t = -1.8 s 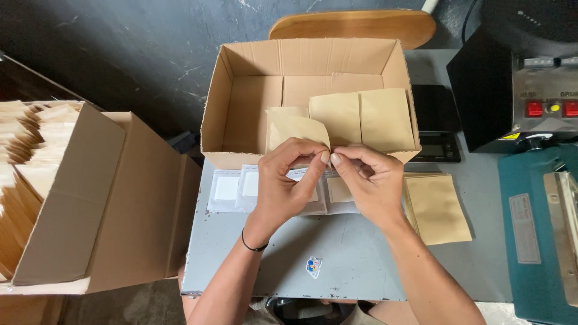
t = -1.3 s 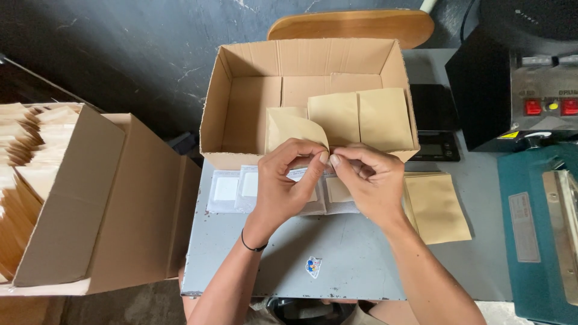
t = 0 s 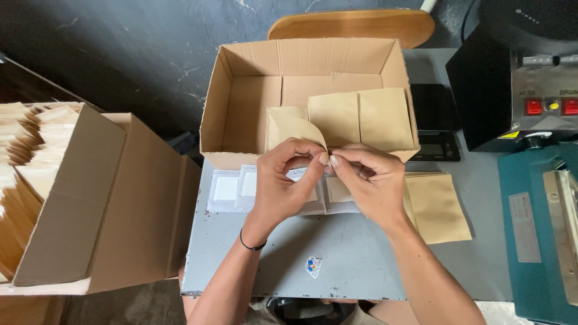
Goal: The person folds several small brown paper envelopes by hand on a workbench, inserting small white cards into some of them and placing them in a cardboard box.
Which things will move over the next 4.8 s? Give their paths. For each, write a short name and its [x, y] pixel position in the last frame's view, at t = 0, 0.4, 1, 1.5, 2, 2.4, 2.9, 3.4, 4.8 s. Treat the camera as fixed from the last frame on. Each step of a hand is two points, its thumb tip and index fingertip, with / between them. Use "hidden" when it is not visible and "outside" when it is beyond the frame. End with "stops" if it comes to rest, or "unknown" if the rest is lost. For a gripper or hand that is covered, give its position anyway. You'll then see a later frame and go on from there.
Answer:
small brown paper envelope: [302, 133] [301, 133] [301, 132] [302, 132] [302, 132] [301, 132] [300, 132] [300, 132] [339, 179]
left hand: [330, 156]/[327, 157] [328, 157]/[326, 159] [327, 155]/[326, 158] [329, 159]/[328, 158] [331, 158]/[328, 158] [330, 157]/[328, 158] [329, 157]/[329, 159] [330, 156]/[328, 158] [326, 165]/[322, 175]
right hand: [332, 158]/[327, 153] [332, 158]/[327, 153] [333, 158]/[328, 153] [333, 158]/[328, 154] [335, 158]/[328, 156] [333, 157]/[328, 156] [333, 157]/[326, 156] [332, 157]/[326, 156] [344, 146]/[343, 142]

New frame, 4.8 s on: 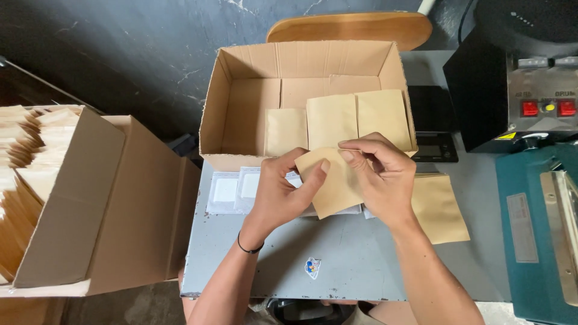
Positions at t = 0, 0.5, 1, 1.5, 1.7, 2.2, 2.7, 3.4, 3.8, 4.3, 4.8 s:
small brown paper envelope: [336, 181] [339, 186] [338, 187] [337, 191] [322, 158] [319, 146] [316, 134] [324, 133] [327, 133] [326, 135] [320, 132]
left hand: [323, 167]/[320, 177] [326, 171]/[333, 172] [327, 168]/[332, 177] [322, 169]/[327, 183] [284, 149]/[298, 150] [314, 154]/[314, 156] [327, 163]/[327, 155] [326, 160]/[325, 148] [326, 161]/[328, 149] [325, 160]/[327, 148] [321, 158]/[320, 149]
right hand: [341, 148]/[340, 145] [341, 157]/[341, 158] [340, 154]/[341, 153] [343, 158]/[342, 164] [369, 150]/[377, 157] [332, 161]/[321, 147] [334, 158]/[327, 144] [336, 160]/[330, 153] [333, 161]/[331, 153] [331, 161]/[329, 154] [325, 166]/[325, 158]

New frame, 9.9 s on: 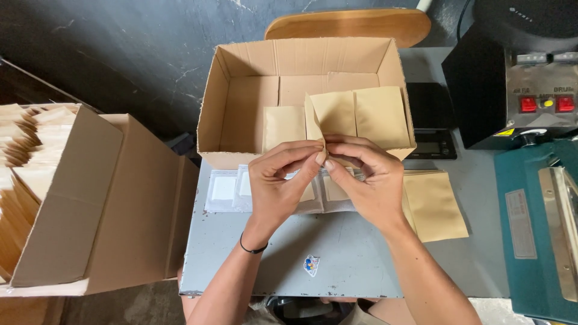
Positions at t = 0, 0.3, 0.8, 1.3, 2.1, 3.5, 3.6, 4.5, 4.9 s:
left hand: [323, 157]/[324, 147] [324, 157]/[322, 146] [334, 163]/[333, 142] [336, 164]/[334, 143] [331, 164]/[335, 143] [327, 162]/[332, 140] stops
right hand: [323, 164]/[326, 148] [323, 163]/[327, 150] [341, 153]/[336, 154] [338, 149]/[336, 156] [341, 149]/[338, 154] [338, 149]/[333, 148] [340, 148]/[334, 147] [337, 151]/[332, 152] [339, 151]/[333, 152]

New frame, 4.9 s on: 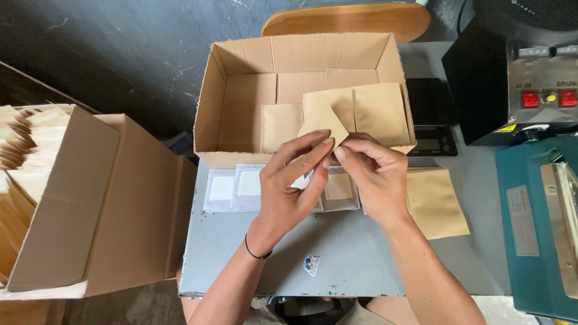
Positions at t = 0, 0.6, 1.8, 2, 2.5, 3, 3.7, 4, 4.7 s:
small brown paper envelope: [322, 129] [322, 129] [338, 123] [340, 123] [322, 120] [306, 128] [292, 150] [290, 150] [308, 137]
left hand: [325, 161]/[332, 141] [326, 160]/[333, 141] [321, 160]/[332, 155] [313, 159]/[321, 152] [305, 158]/[291, 123] [310, 164]/[293, 122] [298, 162]/[289, 136] [299, 164]/[285, 134] [269, 133]/[275, 139]
right hand: [337, 151]/[331, 152] [338, 148]/[332, 152] [341, 155]/[338, 160] [338, 156]/[333, 158] [318, 158]/[316, 149] [323, 157]/[322, 157] [323, 164]/[321, 168] [316, 161]/[314, 162] [348, 143]/[347, 145]

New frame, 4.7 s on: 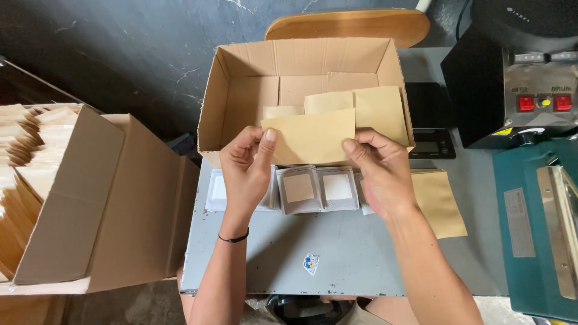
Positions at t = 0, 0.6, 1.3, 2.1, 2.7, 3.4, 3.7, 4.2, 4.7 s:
small brown paper envelope: [310, 137] [315, 148] [321, 140] [272, 151] [276, 154] [284, 152] [281, 150] stops
left hand: [272, 132]/[278, 138] [277, 135]/[285, 142] [281, 137]/[282, 145] [248, 132]/[246, 111] [252, 128]/[246, 104] [261, 130]/[265, 106] [253, 132]/[264, 109] [254, 129]/[292, 120] [275, 133]/[292, 125]
right hand: [348, 143]/[347, 145] [340, 154]/[341, 160] [350, 147]/[346, 157] [302, 166]/[304, 164] [296, 180]/[300, 187] [298, 181]/[303, 188] [302, 184]/[304, 189] [302, 179]/[287, 174] [369, 186]/[360, 178]

